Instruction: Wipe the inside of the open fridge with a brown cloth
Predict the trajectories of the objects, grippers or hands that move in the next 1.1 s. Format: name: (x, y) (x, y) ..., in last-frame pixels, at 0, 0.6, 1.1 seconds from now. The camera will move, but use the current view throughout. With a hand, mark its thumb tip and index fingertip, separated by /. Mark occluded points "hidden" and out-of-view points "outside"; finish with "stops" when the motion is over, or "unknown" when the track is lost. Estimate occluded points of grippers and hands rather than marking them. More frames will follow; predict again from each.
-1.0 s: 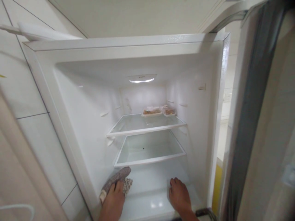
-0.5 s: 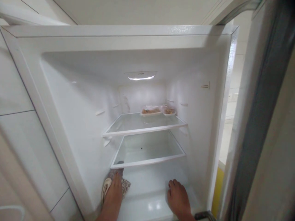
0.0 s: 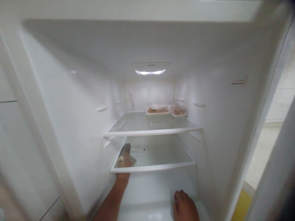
brown patterned cloth: (120, 170) (126, 156) (127, 163)

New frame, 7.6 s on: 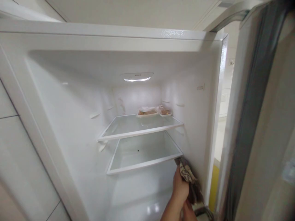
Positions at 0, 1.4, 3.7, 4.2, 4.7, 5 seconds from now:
brown patterned cloth: (189, 178) (165, 156) (154, 197) (168, 174) (180, 153) (155, 152)
left hand: (190, 176)/(186, 164) (157, 152)/(163, 148) (150, 192)/(158, 187) (169, 195)/(169, 192) (135, 170)/(136, 173) (135, 170)/(138, 172)
right hand: (176, 194)/(174, 185) (179, 197)/(174, 188) (172, 192)/(167, 184) unknown

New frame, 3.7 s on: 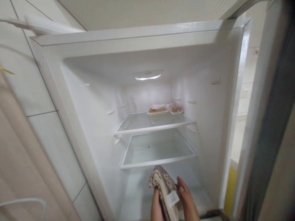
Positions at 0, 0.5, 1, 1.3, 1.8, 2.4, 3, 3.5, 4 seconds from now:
brown patterned cloth: (164, 190) (178, 170) (191, 150) (164, 148) (153, 153) (174, 150) (143, 158) (139, 155) (176, 147)
left hand: (160, 185)/(167, 182) (178, 189)/(179, 187) (145, 163)/(147, 166) (146, 163)/(148, 165) (146, 164)/(147, 164) (145, 164)/(148, 167) (146, 165)/(145, 161) (147, 166)/(148, 167) (140, 162)/(144, 165)

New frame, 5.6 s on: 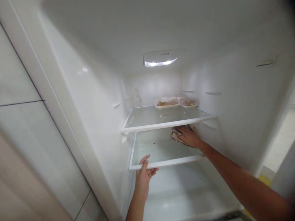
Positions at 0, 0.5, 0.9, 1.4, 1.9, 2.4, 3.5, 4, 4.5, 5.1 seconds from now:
brown patterned cloth: hidden (192, 148) (193, 149) (189, 146) (168, 131) (147, 139) (147, 154) (150, 139) (162, 144) (182, 153)
left hand: (148, 159)/(149, 155) (148, 159)/(148, 155) (149, 159)/(148, 155) (149, 159)/(148, 155) (148, 159)/(149, 156) (148, 158)/(148, 156) (154, 171)/(150, 165) (147, 165)/(151, 167) (148, 163)/(151, 167) (148, 161)/(145, 153)

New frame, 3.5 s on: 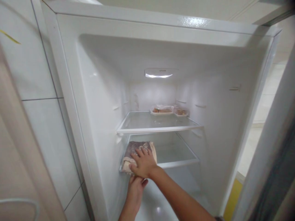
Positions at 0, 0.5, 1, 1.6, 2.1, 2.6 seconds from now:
brown patterned cloth: (139, 157) (143, 143) (154, 148) (171, 157) stops
white-framed glass fridge shelf: (159, 150) (159, 150) (159, 150) (159, 151) (160, 153) (162, 168)
left hand: (144, 174)/(141, 167) (138, 167)/(142, 170) (140, 167)/(141, 170) (139, 163)/(137, 156) (138, 166)/(137, 158) (135, 183)/(133, 173)
right hand: (131, 165)/(132, 153) (135, 147)/(138, 141) unknown

